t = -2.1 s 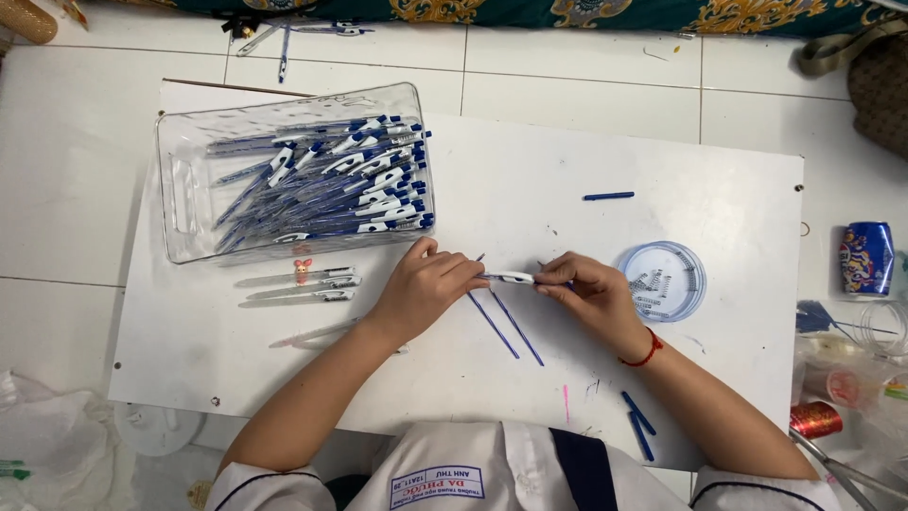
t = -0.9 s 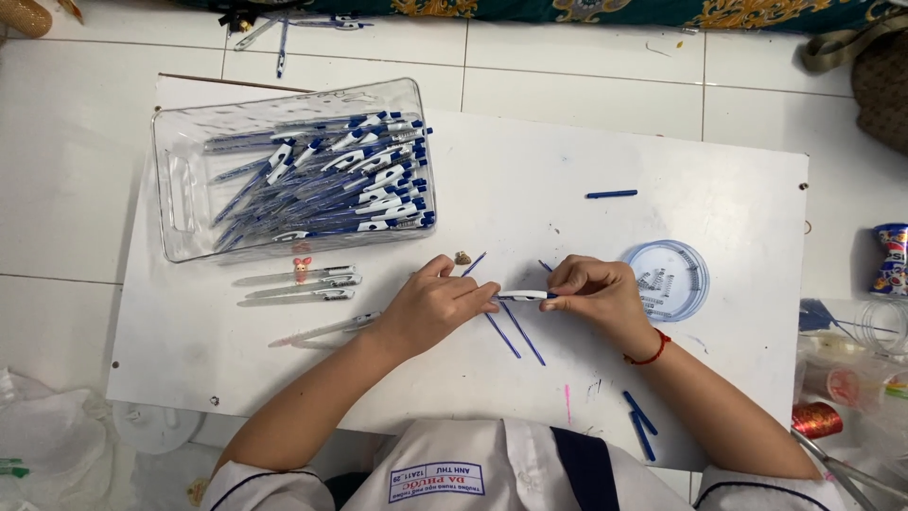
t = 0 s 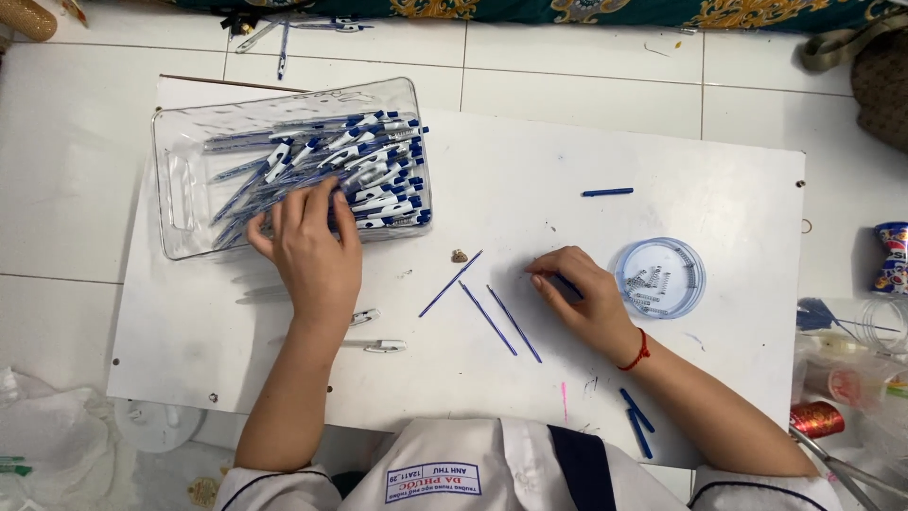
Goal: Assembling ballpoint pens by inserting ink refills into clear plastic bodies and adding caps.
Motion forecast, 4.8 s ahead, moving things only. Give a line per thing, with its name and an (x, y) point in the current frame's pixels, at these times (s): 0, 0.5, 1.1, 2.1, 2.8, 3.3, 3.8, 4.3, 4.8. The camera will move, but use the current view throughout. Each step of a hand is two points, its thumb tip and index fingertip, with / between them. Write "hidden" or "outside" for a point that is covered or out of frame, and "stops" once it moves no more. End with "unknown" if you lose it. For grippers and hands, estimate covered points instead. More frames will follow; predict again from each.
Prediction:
clear pen body with white clip: (340, 324) (353, 329) (365, 333) (509, 316) (513, 317) (506, 317) (502, 302) stops
left hand: (339, 195)/(337, 183) (378, 350)/(380, 308) (369, 328)/(372, 314) (500, 305)/(517, 291) (500, 305)/(523, 295) (494, 307)/(520, 293) (486, 292)/(511, 277) stops
right hand: (531, 276)/(524, 268) (554, 277)/(544, 267) (667, 283)/(659, 265) (607, 305)/(596, 296) (576, 321)/(571, 316) (576, 302)/(575, 291) (584, 294)/(579, 282) (595, 302)/(583, 281) (585, 304)/(572, 292)

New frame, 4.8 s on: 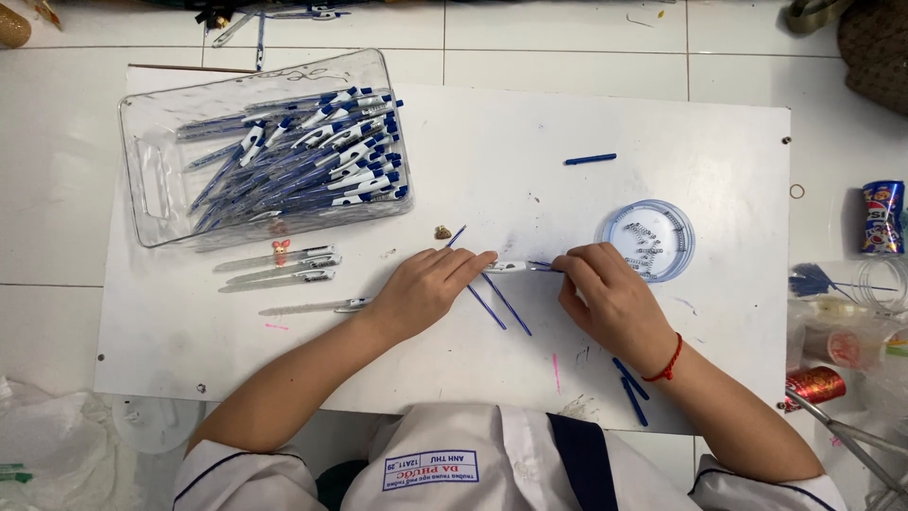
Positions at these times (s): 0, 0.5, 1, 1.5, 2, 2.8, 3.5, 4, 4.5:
clear pen body with white clip: (480, 267) (479, 271) (476, 281) (477, 277) (473, 266) (473, 271) (472, 291) (479, 288) (483, 295)
blue pen cap plunger: (590, 159) (590, 159) (590, 159) (588, 175) (533, 258) (537, 268) (541, 288) (543, 285) (533, 294)
left hand: (470, 269)/(492, 253) (474, 271)/(496, 258) (479, 279)/(500, 266) (479, 276)/(497, 262) (469, 266)/(488, 250) (469, 269)/(487, 255) (466, 296)/(486, 280) (473, 294)/(490, 281) (476, 299)/(490, 287)
right hand: (568, 272)/(553, 260) (558, 278)/(545, 269) (577, 282)/(603, 237) (592, 177)/(586, 171) (539, 269)/(523, 257) (546, 268)/(527, 258) (539, 294)/(525, 269) (531, 297)/(527, 255) (531, 297)/(537, 296)

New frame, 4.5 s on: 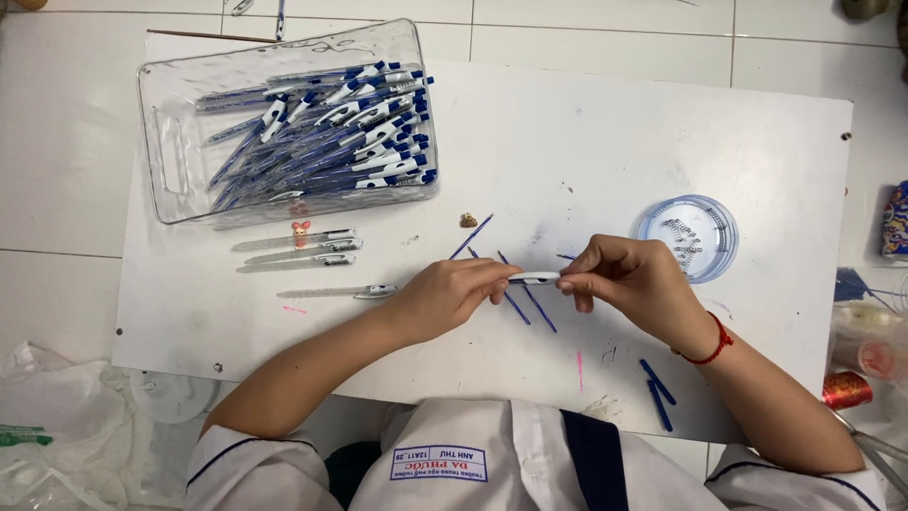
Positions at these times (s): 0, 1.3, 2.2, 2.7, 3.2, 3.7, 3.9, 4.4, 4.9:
clear pen body with white clip: (302, 254) hidden (440, 258) (487, 275) (486, 273) (487, 273) (487, 273) (487, 273) (495, 282)
left hand: (501, 282)/(516, 270) (378, 257)/(390, 256) (455, 268)/(458, 249) (495, 280)/(497, 266) (495, 280)/(497, 264) (495, 279)/(497, 263) (494, 279)/(498, 264) (494, 280)/(498, 265) (499, 291)/(509, 273)
right hand: (560, 283)/(566, 282) (562, 268)/(545, 251) (686, 253)/(689, 234) (695, 243)/(703, 250) (675, 227)/(694, 243) (689, 234)/(680, 226) (695, 225)/(688, 221) (679, 225)/(670, 223) (556, 303)/(555, 293)

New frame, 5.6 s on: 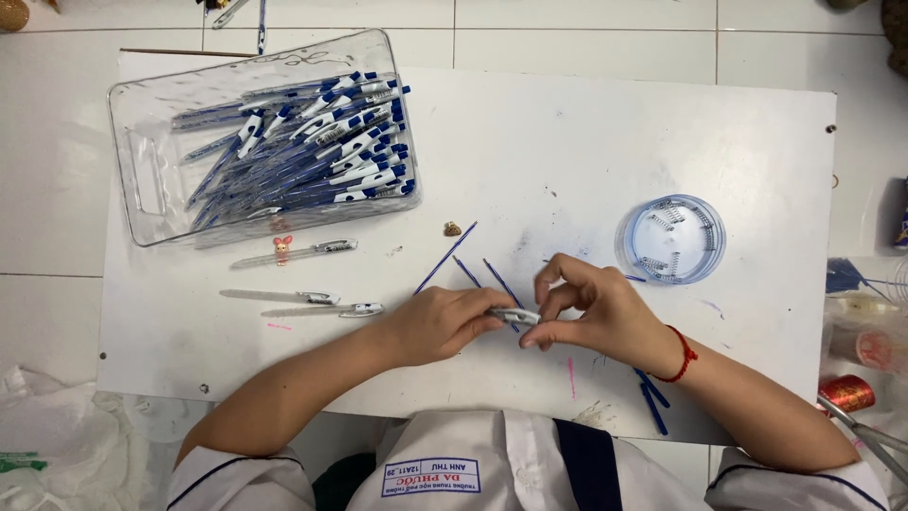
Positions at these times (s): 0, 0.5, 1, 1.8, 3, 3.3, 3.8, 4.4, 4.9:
clear pen body with white clip: (497, 312) (470, 275) (473, 276) (465, 298) (476, 277) (463, 270) (476, 282) (494, 305) (494, 298)
thin blue ink refill: (596, 270) (586, 269) (557, 276) hidden hidden hidden hidden hidden hidden
blue pen cap plunger: (653, 387) (653, 387) (653, 387) (653, 392) (541, 264) (539, 275) (543, 280) (546, 308) (542, 295)
blue pen cap plunger: (654, 409) (654, 409) (654, 409) (657, 412) (595, 336) (575, 312) stops
left hand: (497, 320)/(510, 306) (470, 280)/(490, 264) (480, 281)/(491, 262) (465, 299)/(489, 290) (481, 285)/(491, 261) (474, 277)/(482, 254) (485, 288)/(494, 264) (501, 317)/(503, 283) (501, 305)/(503, 278)
right hand: (526, 341)/(536, 305) (590, 273)/(587, 264) (571, 279)/(572, 279) (650, 421)/(665, 393) (552, 284)/(554, 269) (568, 285)/(560, 270) (570, 277)/(559, 276) (542, 318)/(555, 312) (544, 288)/(553, 303)

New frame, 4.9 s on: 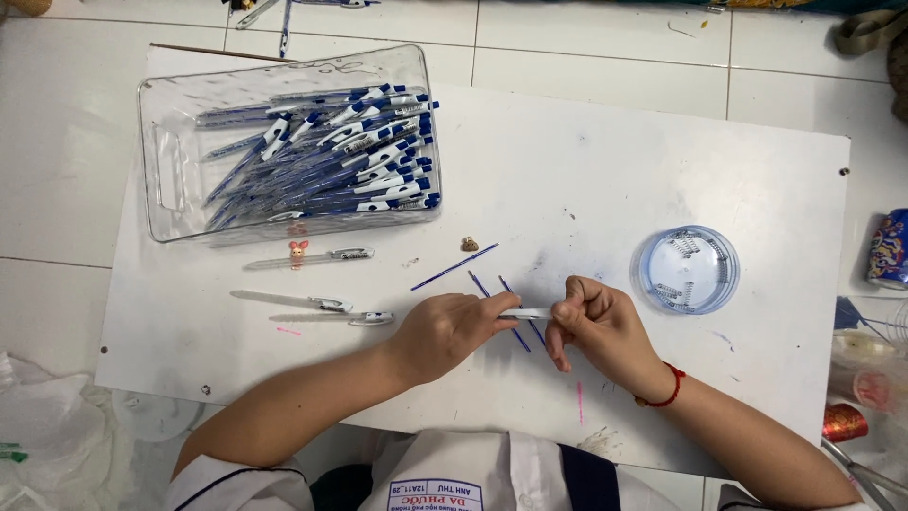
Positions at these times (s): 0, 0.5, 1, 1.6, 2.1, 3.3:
clear pen body with white clip: (504, 314) (505, 322) (502, 317) (503, 315) (465, 260) hidden
blue pen cap plunger: (553, 314) (554, 323) (551, 315) (552, 314) (506, 244) hidden
blue pen cap plunger: (587, 333) (587, 333) (587, 333) (587, 333) (587, 333) (591, 296)
left hand: (512, 322)/(517, 295) (511, 331)/(512, 295) (509, 326)/(512, 295) (507, 326)/(512, 289) (463, 256)/(466, 247) (419, 242)/(428, 227)
right hand: (554, 306)/(561, 321) (552, 326)/(562, 329) (551, 310)/(559, 324) (551, 311)/(561, 318) (577, 289)/(571, 267) (591, 301)/(592, 292)

